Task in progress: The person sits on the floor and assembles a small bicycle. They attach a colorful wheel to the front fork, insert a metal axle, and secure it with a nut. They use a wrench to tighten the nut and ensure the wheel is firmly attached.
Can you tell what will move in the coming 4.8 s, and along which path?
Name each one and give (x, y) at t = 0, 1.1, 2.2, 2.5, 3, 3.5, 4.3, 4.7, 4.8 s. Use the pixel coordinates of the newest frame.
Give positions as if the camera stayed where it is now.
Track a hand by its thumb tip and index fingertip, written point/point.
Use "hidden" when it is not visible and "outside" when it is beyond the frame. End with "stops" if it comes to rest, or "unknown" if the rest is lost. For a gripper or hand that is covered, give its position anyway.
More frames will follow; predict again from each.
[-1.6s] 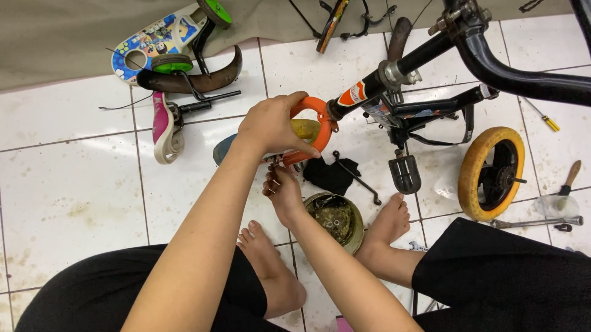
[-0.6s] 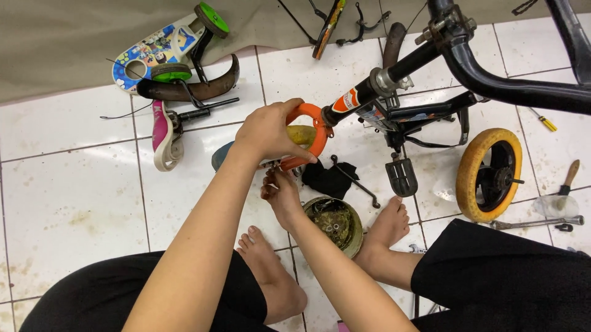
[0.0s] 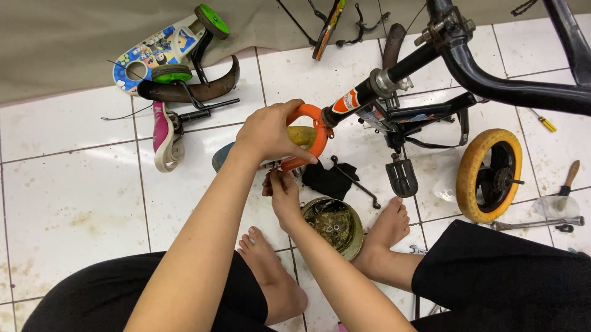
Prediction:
small black bicycle with orange fork: (346, 103) (348, 107) (346, 108) (346, 113) (340, 105) (347, 104) (355, 120) (349, 111) (347, 110)
blue, yellow and red wheel: (265, 151) (266, 153) (266, 157) (275, 170) (278, 172) (271, 154) (287, 156) (287, 151) (287, 150)
left hand: (315, 164)/(299, 106) (315, 165)/(300, 106) (244, 105)/(249, 94) (245, 151)/(239, 152) (250, 161)/(248, 162) (255, 110)/(254, 123) (294, 174)/(291, 126) (289, 165)/(286, 121) (288, 163)/(286, 118)
right hand: (274, 172)/(268, 177) (277, 171)/(267, 176) (312, 111)/(312, 110) (314, 117)/(314, 115) (312, 113)/(310, 114) (316, 108)/(316, 106) (374, 148)/(377, 135) (339, 226)/(334, 225) (338, 227)/(333, 222)

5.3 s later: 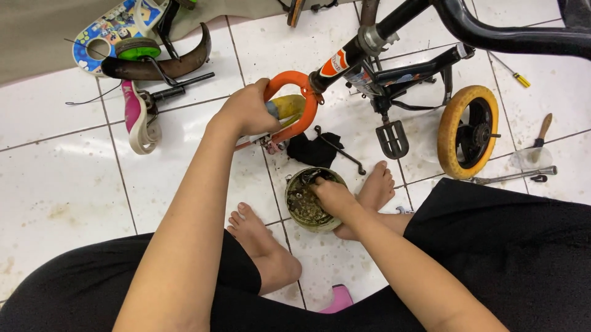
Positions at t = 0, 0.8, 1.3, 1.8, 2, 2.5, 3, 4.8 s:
small black bicycle with orange fork: (335, 65) (355, 79) (355, 79) (355, 79) (355, 79) (355, 79) (355, 79) hidden
blue, yellow and red wheel: (273, 118) (268, 131) stops
small metal washer: hidden (315, 129) (334, 118) (299, 92) (300, 91) (301, 86) (296, 133) (242, 112)
left hand: (273, 130)/(268, 85) (288, 120)/(275, 84) (327, 116)/(333, 109) (292, 95)/(293, 91) (293, 96)/(292, 92) (296, 89)/(300, 83) (283, 138)/(297, 127) (239, 111)/(242, 108)
right hand: (321, 198)/(315, 189) (322, 137)/(321, 117) (331, 131)/(338, 111) (328, 195)/(331, 199) (329, 194)/(330, 195) (305, 195)/(303, 193) (421, 197)/(394, 203) unknown

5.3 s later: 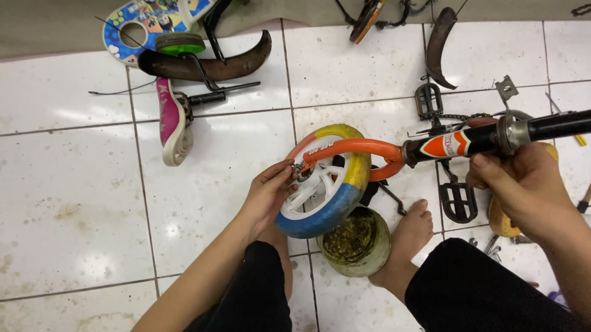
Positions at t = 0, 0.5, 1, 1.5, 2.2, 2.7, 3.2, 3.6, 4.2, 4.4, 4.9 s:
small metal axle nut: hidden hidden hidden (363, 179) (301, 174) (306, 171) (307, 171) (306, 168) (305, 164) (306, 164) (304, 171)
left hand: (287, 170)/(294, 161) (292, 169)/(296, 160) (294, 171)/(299, 164) (298, 174)/(298, 162) (307, 184)/(306, 169) (306, 181)/(309, 168) (308, 180)/(310, 174) (305, 176)/(307, 171) (305, 168)/(304, 164) (307, 170)/(305, 165) (306, 178)/(300, 173)
right hand: (478, 162)/(475, 135) (448, 264)/(446, 259) (382, 211)/(359, 202) (377, 180)/(377, 174) (303, 181)/(311, 155) (405, 170)/(413, 163) (395, 172)/(403, 165) (391, 173)/(397, 166) (384, 170)/(392, 167) (386, 169)/(393, 166) (374, 175)/(378, 173)

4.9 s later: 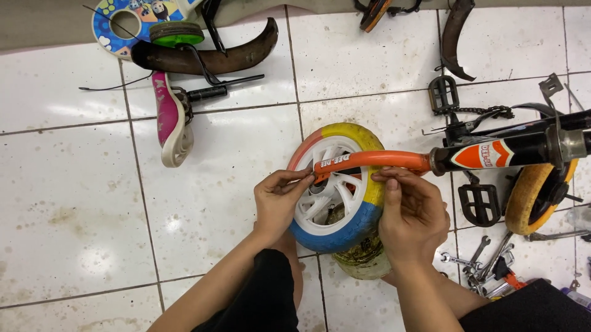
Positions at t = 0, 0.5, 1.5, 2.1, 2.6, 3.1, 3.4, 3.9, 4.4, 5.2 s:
small metal axle nut: hidden hidden hidden hidden hidden (392, 187) (319, 197) (319, 197) (404, 192) (389, 188)
left hand: (314, 179)/(307, 174) (312, 183)/(306, 179) (315, 185)/(301, 175) (314, 187)/(299, 170) (311, 188)/(318, 177) (307, 187)/(306, 170) (312, 205)/(313, 191) (317, 206)/(317, 193) (298, 179)/(299, 169) (306, 187)/(302, 175)
right hand: (392, 180)/(397, 178) (389, 176)/(394, 175) (390, 176)/(396, 175) (389, 175)/(394, 174) (389, 176)/(395, 174) (378, 191)/(401, 184) (320, 209)/(335, 191) (317, 211)/(315, 180) (417, 193)/(414, 192) (391, 188)/(388, 189)

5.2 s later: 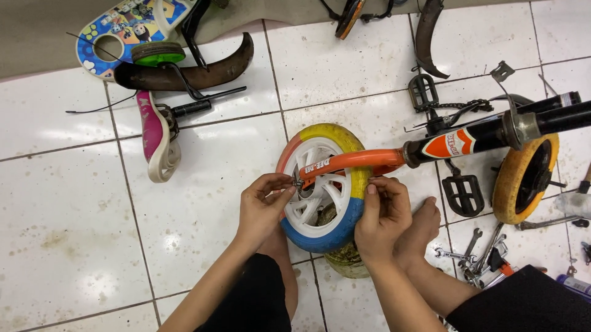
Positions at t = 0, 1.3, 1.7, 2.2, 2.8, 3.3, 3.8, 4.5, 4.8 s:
left hand: (294, 190)/(290, 178) (296, 188)/(303, 178) (294, 189)/(300, 178) (296, 188)/(295, 178) (295, 193)/(291, 171) (300, 192)/(292, 176) (294, 186)/(290, 179) (298, 186)/(289, 190) (298, 185)/(289, 189)
right hand: (373, 183)/(371, 184) (368, 181)/(366, 183) (368, 181)/(367, 183) (367, 181)/(366, 182) (366, 180)/(364, 182) (366, 180)/(364, 182) (363, 178)/(360, 179) stops

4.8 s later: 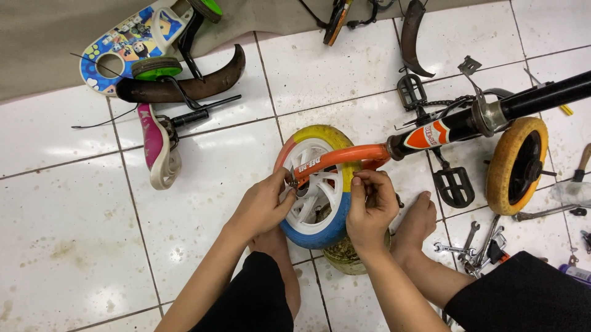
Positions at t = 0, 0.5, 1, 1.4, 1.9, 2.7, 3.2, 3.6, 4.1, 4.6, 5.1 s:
small black bicycle with orange fork: (428, 136) (428, 136) (428, 136) (428, 136) (428, 136) (428, 136) (436, 125) (434, 105) (431, 100) stops
blue, yellow and red wheel: (315, 186) (315, 186) (315, 186) (315, 186) (315, 186) (315, 186) (320, 177) (328, 160) (327, 153) stops
small metal axle nut: (290, 180) (291, 178) (291, 176) (292, 173) (294, 173) (294, 181) (295, 139) stops
small metal axle nut: (356, 175) (355, 173) (355, 173) (355, 172) (353, 173) (353, 175) (362, 164) (332, 170) (305, 177) (309, 177) (306, 183)
left hand: (297, 187)/(288, 192) (296, 182)/(287, 192) (297, 179)/(290, 190) (295, 175)/(294, 189) (297, 176)/(292, 190) (294, 184)/(290, 184) (343, 236)/(333, 188) (305, 195)/(318, 150) (302, 184)/(315, 142) stops
right hand: (356, 174)/(353, 177) (357, 174)/(354, 176) (357, 173)/(353, 176) (356, 172)/(353, 173) (356, 173)/(352, 174) (354, 175)/(350, 176) (362, 164)/(358, 165) (357, 176)/(348, 181) (310, 175)/(302, 182) (312, 175)/(300, 186) (308, 180)/(306, 184)

